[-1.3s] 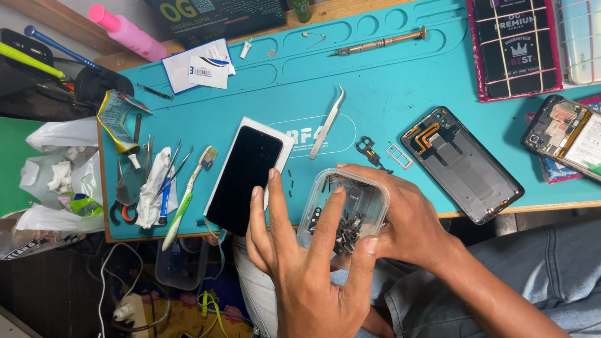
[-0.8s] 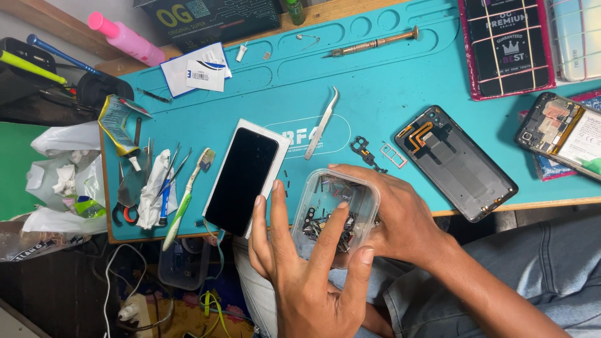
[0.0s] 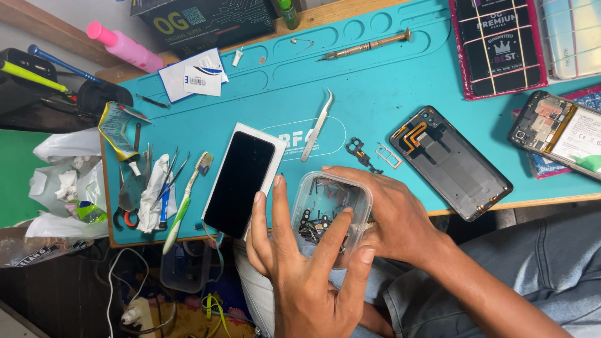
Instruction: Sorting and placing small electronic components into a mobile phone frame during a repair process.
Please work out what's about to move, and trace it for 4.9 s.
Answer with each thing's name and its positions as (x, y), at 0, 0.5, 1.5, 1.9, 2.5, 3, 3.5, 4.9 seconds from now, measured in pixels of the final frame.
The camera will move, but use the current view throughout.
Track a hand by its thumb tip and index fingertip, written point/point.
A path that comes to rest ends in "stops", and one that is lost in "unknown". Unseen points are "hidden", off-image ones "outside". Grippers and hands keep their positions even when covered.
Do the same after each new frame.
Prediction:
left hand: (365, 249)/(348, 210) (347, 242)/(329, 209) (341, 234)/(326, 197) (357, 237)/(343, 193) (347, 233)/(326, 195) (344, 236)/(318, 197) (347, 232)/(320, 199) (334, 232)/(321, 201)
right hand: (326, 254)/(330, 171) (329, 263)/(329, 171) (324, 261)/(332, 172) (343, 256)/(329, 172) (325, 259)/(330, 176) stops

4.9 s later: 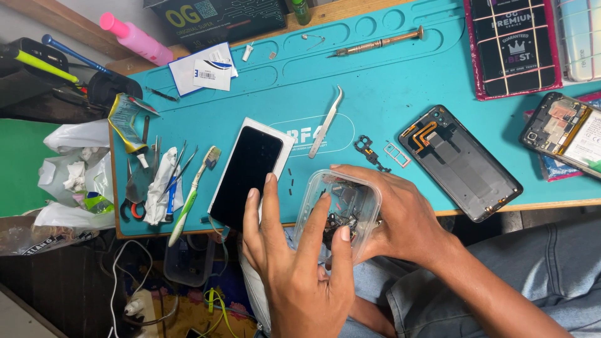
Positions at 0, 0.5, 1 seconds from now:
left hand: (341, 228)/(329, 197) (348, 224)/(342, 187) (347, 221)/(340, 185)

